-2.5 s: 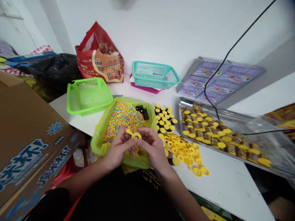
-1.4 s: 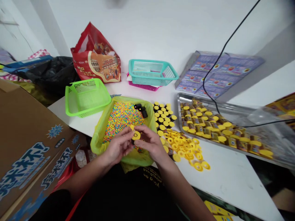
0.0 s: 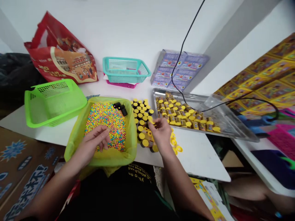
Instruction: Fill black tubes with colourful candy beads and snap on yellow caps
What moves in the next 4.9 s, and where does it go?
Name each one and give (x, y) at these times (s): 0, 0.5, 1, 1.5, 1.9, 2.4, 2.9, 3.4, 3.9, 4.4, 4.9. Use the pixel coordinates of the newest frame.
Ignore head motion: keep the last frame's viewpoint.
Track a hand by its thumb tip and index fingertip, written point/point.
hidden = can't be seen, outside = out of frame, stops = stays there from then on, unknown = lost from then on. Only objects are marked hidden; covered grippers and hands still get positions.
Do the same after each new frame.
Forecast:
black tube with yellow cap: (151, 120) (138, 95) (139, 98) hidden hidden hidden hidden hidden hidden hidden hidden
black tube: (124, 112) (124, 112) (124, 112) (120, 116) (116, 119) (104, 124) (110, 137) (119, 137) (126, 142) (128, 146) (122, 146)
yellow flip cap: hidden hidden hidden hidden hidden hidden hidden (161, 143) (163, 140) (135, 146) (128, 144)
right hand: (149, 121)/(153, 122) (138, 94)/(140, 94) (139, 98)/(139, 97) (120, 113)/(123, 110) (118, 121)/(116, 119) (105, 128)/(104, 123) (134, 129)/(134, 127) (160, 144)/(162, 142) (162, 138)/(165, 141) (134, 143)/(135, 143) (127, 140)/(129, 143)

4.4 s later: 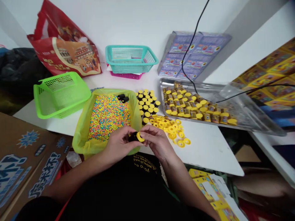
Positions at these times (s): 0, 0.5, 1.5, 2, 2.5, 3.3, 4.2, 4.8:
black tube: (133, 137) (128, 137) hidden hidden hidden (172, 143) (169, 142) (167, 142)
yellow flip cap: (140, 137) (132, 135) (128, 136) (130, 135) (141, 142) (173, 140) stops
black tube: (121, 97) (121, 97) (121, 97) (121, 97) (121, 97) (122, 98) (121, 112) (120, 129)
left hand: (144, 142)/(137, 137) (140, 139)/(133, 137) (128, 130)/(128, 136) (129, 129)/(128, 136) (135, 138)/(136, 139) (123, 103)/(122, 100) (126, 112)/(123, 114) (118, 124)/(117, 126)
right hand: (139, 133)/(141, 133) (132, 131)/(135, 133) (129, 128)/(132, 130) (141, 131)/(131, 131) (135, 144)/(137, 137) (174, 137)/(172, 138) unknown

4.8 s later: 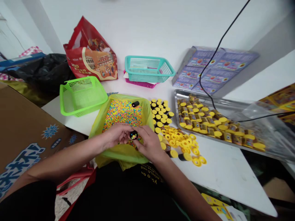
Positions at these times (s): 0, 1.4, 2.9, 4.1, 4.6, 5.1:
black tube: (133, 135) (139, 141) (128, 137) (124, 140) stops
yellow flip cap: hidden (172, 130) (134, 139) (130, 136) stops
left hand: (133, 130)/(132, 132) (148, 147)/(142, 140) (137, 141)/(133, 139) (134, 139)/(128, 141) (133, 138)/(129, 137) (133, 140)/(132, 132)
right hand: (134, 137)/(130, 129) (170, 133)/(176, 136) (129, 129)/(129, 134) (128, 137)/(129, 134) (130, 138)/(129, 134) (127, 134)/(127, 131)

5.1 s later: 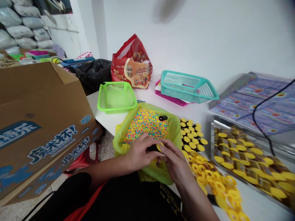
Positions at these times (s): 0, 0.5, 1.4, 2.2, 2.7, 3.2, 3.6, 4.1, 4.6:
black tube: (153, 148) (158, 147) (161, 154) (162, 151) (167, 157) outside (220, 209) (215, 205) (215, 205)
yellow flip cap: (159, 148) (160, 143) (162, 151) (163, 148) (170, 155) outside (226, 209) stops
black tube: (163, 118) (163, 118) (163, 118) (163, 118) (163, 118) (163, 118) (163, 118) (164, 116) (157, 125)
left hand: (165, 153)/(164, 145) (159, 138)/(156, 145) (164, 144)/(156, 149) (166, 142)/(159, 148) (173, 150)/(163, 154) (171, 146)/(161, 145) (163, 124)/(153, 124) (165, 117)/(163, 115) (159, 131)/(160, 127)
right hand: (159, 145)/(157, 142) (158, 144)/(160, 141) (165, 144)/(163, 146) (162, 146)/(161, 143) (169, 156)/(169, 150) (250, 215)/outside (217, 209)/(224, 202) (246, 216)/(246, 217) (249, 217)/(250, 217)

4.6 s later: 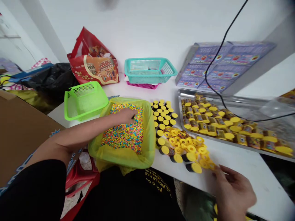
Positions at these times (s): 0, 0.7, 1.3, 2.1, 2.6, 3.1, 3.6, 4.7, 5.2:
black tube: (133, 117) (132, 123) (135, 134) (133, 136) (132, 137) (126, 137) (127, 142) stops
yellow flip cap: (212, 166) (209, 165) (202, 144) (155, 138) (147, 133) (130, 138) (128, 139) (129, 138) (125, 137)
left hand: (134, 122)/(135, 117) (129, 122)/(132, 124) (135, 138)/(138, 134) (124, 135)/(127, 134) (133, 142)/(131, 139) (123, 141)/(124, 140) (129, 144)/(125, 144) (128, 145)/(124, 145) (127, 144)/(121, 145)
right hand: (214, 165)/(216, 164) (209, 166)/(214, 168) (199, 143)/(207, 145) (154, 138)/(158, 141) (146, 135)/(147, 135) (130, 136)/(130, 133) (126, 135)/(126, 135) (128, 134)/(129, 136) (125, 137)/(126, 136)

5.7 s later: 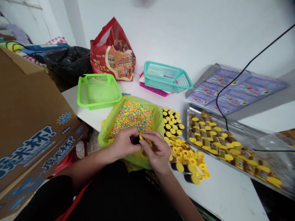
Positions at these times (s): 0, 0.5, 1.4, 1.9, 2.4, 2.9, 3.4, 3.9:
black tube: (136, 140) (137, 143) (148, 150) (144, 141) (139, 137) (136, 137) (141, 141) (144, 143)
yellow flip cap: (141, 138) (140, 138) (146, 136) (144, 132) (146, 137) (143, 136) (143, 136) (146, 138)
left hand: (143, 144)/(135, 142) (143, 131)/(137, 136) (152, 146)/(146, 134) (148, 149)/(142, 138) (140, 140)/(145, 136) (145, 141)/(142, 139) (143, 133)/(141, 138) (148, 134)/(140, 141)
right hand: (141, 140)/(140, 136) (141, 140)/(140, 138) (148, 131)/(146, 133) (147, 129)/(146, 128) (147, 134)/(152, 129) (144, 132)/(146, 129) (142, 132)/(144, 135) (144, 132)/(147, 136)

